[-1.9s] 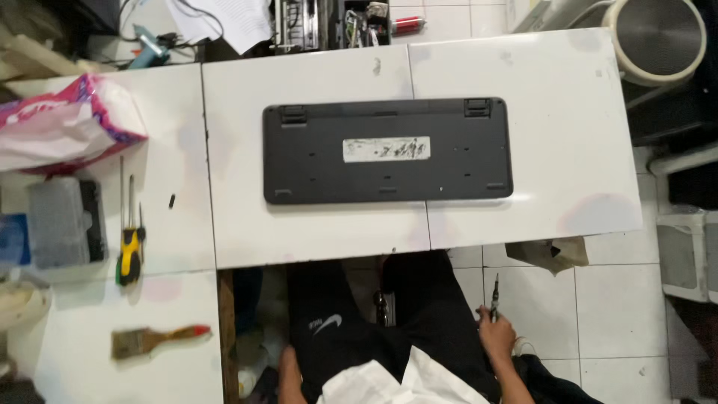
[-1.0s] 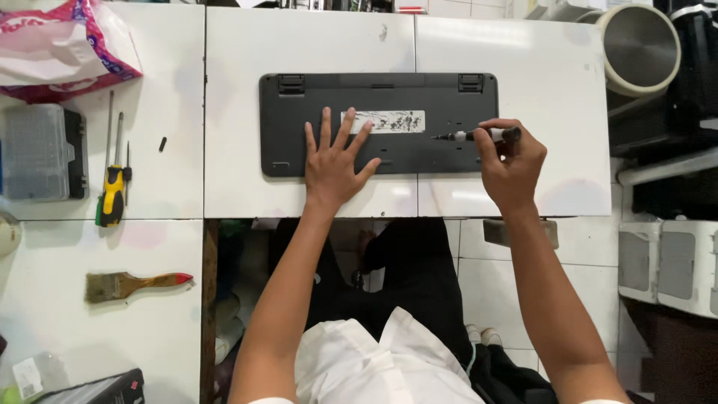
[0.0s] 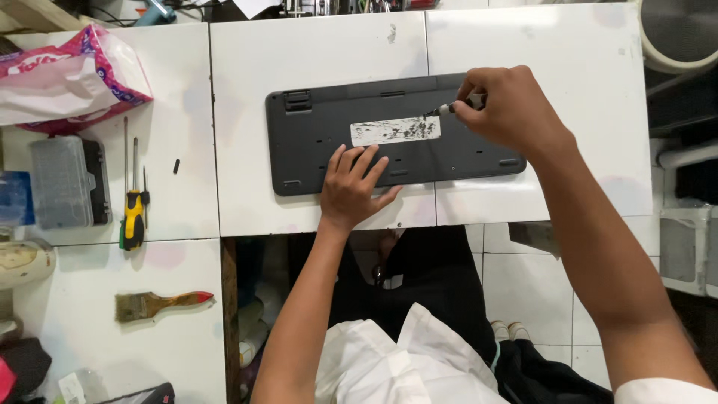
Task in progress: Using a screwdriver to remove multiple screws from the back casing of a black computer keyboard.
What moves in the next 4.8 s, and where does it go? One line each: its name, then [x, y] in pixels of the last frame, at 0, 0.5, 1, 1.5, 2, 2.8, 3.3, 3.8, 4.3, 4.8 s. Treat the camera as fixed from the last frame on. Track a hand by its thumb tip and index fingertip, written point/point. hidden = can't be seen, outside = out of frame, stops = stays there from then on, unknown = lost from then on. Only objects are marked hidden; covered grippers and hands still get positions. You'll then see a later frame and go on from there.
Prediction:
black computer keyboard: [395, 132] [372, 130] [354, 133] [347, 134] stops
black and silver precision screwdriver: [460, 105] [516, 139] [520, 139] [526, 127] [506, 157] [499, 153] [493, 153] [482, 152] [499, 162] [544, 93]
left hand: [400, 184]/[385, 161] [378, 185]/[361, 157] [439, 173]/[436, 134] [453, 162]/[456, 133] [452, 158]/[452, 126] stops
right hand: [462, 106]/[464, 110] [520, 144]/[521, 133] [522, 138]/[522, 132] [507, 125]/[514, 128] [482, 162]/[476, 155] [462, 164]/[468, 157] [463, 167]/[468, 157] [472, 162]/[470, 154] [469, 165]/[468, 162] [552, 96]/[535, 93]

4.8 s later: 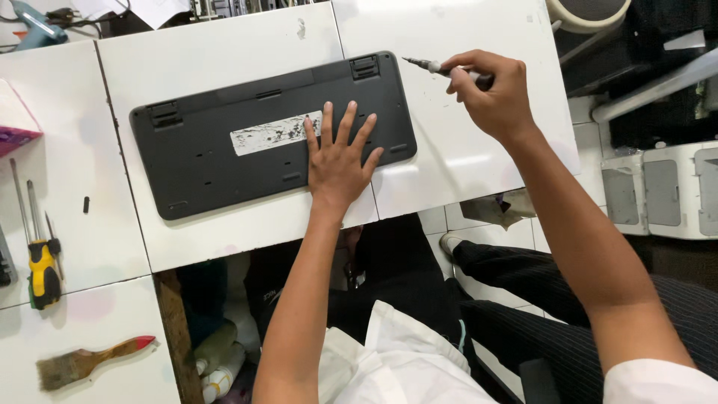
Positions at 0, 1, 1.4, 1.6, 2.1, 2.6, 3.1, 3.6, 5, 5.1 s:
black and silver precision screwdriver: [451, 72] [441, 89] [430, 75] [431, 77] [410, 85] [427, 85] [429, 85] [438, 89] [435, 35] [426, 51]
tiny black screw: hidden hidden hidden hidden hidden hidden hidden [400, 106] [440, 108] [440, 108]
left hand: [381, 148]/[374, 115] [384, 154]/[375, 117] [384, 154]/[374, 118] [385, 154]/[375, 118] [384, 153]/[373, 119] [383, 155]/[373, 119] [384, 155]/[374, 118] [396, 110]/[393, 109] [390, 101]/[375, 62] [393, 110]/[378, 74]
right hand: [459, 74]/[442, 73] [440, 77]/[444, 90] [428, 57]/[432, 80] [430, 61]/[435, 85] [433, 76]/[412, 99] [411, 83]/[440, 70] [423, 95]/[421, 68] [450, 89]/[432, 93] [435, 45]/[432, 31] [426, 57]/[420, 49]

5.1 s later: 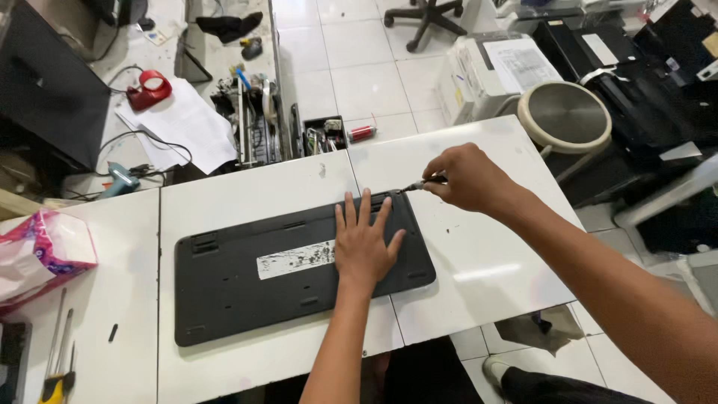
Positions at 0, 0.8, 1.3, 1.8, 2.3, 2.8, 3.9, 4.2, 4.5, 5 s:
black and silver precision screwdriver: [429, 182] [404, 173] [414, 175] [412, 176] [425, 178] [441, 176] [439, 179] [400, 232] [392, 230] [384, 236]
tiny black screw: hidden hidden hidden hidden hidden [412, 191] [438, 210] stops
left hand: [405, 231]/[389, 201] [362, 252]/[351, 219] [361, 254]/[349, 219] [363, 256]/[350, 220] [377, 232]/[360, 224] [415, 195]/[413, 188] [330, 239]/[317, 220] [354, 274]/[338, 240] [365, 276]/[346, 239] [366, 276]/[348, 240]
right hand: [429, 187]/[423, 181] [420, 172]/[419, 168] [415, 174]/[415, 169] [413, 172]/[414, 167] [431, 178]/[424, 177] [450, 179]/[440, 174] [440, 182]/[440, 175] [407, 234]/[398, 226] [395, 226]/[392, 220] [390, 227]/[402, 238]

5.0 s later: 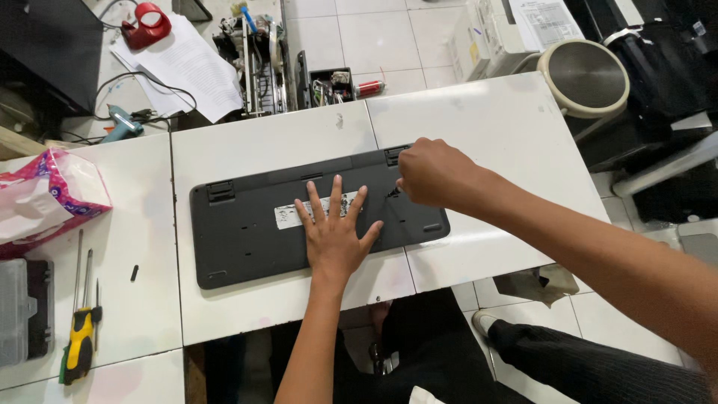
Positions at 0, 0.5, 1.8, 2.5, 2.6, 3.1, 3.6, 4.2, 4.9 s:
black computer keyboard: [319, 215] [323, 217] [316, 214] [315, 215] [317, 217] [314, 225] [314, 225] [314, 225] [306, 225]
black and silver precision screwdriver: [404, 185] [404, 184] [403, 181] [404, 180] [406, 180] [431, 180] [474, 149] [481, 161] [404, 227]
tiny black screw: hidden hidden hidden hidden hidden [404, 192] [448, 190] stops
left hand: [381, 226]/[364, 190] [384, 222]/[367, 187] [382, 222]/[363, 187] [383, 208]/[369, 191] [385, 209]/[374, 192] [405, 194]/[408, 195] [439, 194]/[452, 180] [413, 183]/[420, 172] [354, 216]/[346, 189]
right hand: [410, 176]/[422, 188] [421, 175]/[426, 185] [405, 175]/[412, 178] [414, 173]/[406, 174] [419, 173]/[411, 174] [443, 183]/[439, 178] [482, 153]/[478, 146] [483, 167]/[490, 156] [411, 230]/[405, 219]

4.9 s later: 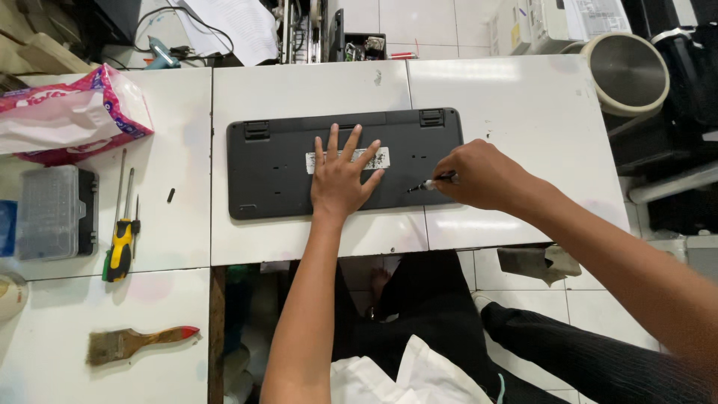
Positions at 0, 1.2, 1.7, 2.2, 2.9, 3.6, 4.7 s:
black computer keyboard: [347, 164] [351, 164] [349, 164] [343, 166] [342, 166] [336, 166] [329, 164]
right hand: [440, 185]/[434, 176] [429, 183]/[435, 187] [443, 178]/[457, 182] [433, 185]/[449, 191] [435, 190]/[456, 196] [435, 195]/[443, 202] [429, 183]/[448, 189]

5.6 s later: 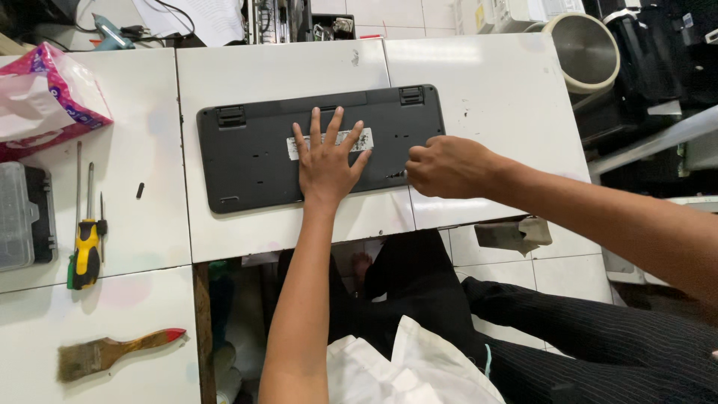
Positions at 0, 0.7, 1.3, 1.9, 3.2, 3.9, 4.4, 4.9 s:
black computer keyboard: [325, 148] [326, 148] [327, 140] [323, 128] [337, 180] stops
black and silver precision screwdriver: [414, 172] [408, 167] [408, 156] [409, 142] [427, 203] [429, 200] [426, 198] [444, 184]
left hand: [369, 151]/[361, 125] [369, 152]/[361, 125] [370, 142]/[361, 118] [367, 129]/[358, 105] [381, 188]/[369, 160] [380, 186]/[369, 157] [378, 185]/[367, 159] [404, 193]/[410, 184]
right hand: [427, 168]/[432, 174] [411, 163]/[418, 166] [417, 152]/[429, 157] [410, 134]/[413, 138] [435, 201]/[439, 207] [436, 195]/[441, 202] [432, 193]/[442, 204] [454, 178]/[463, 186]

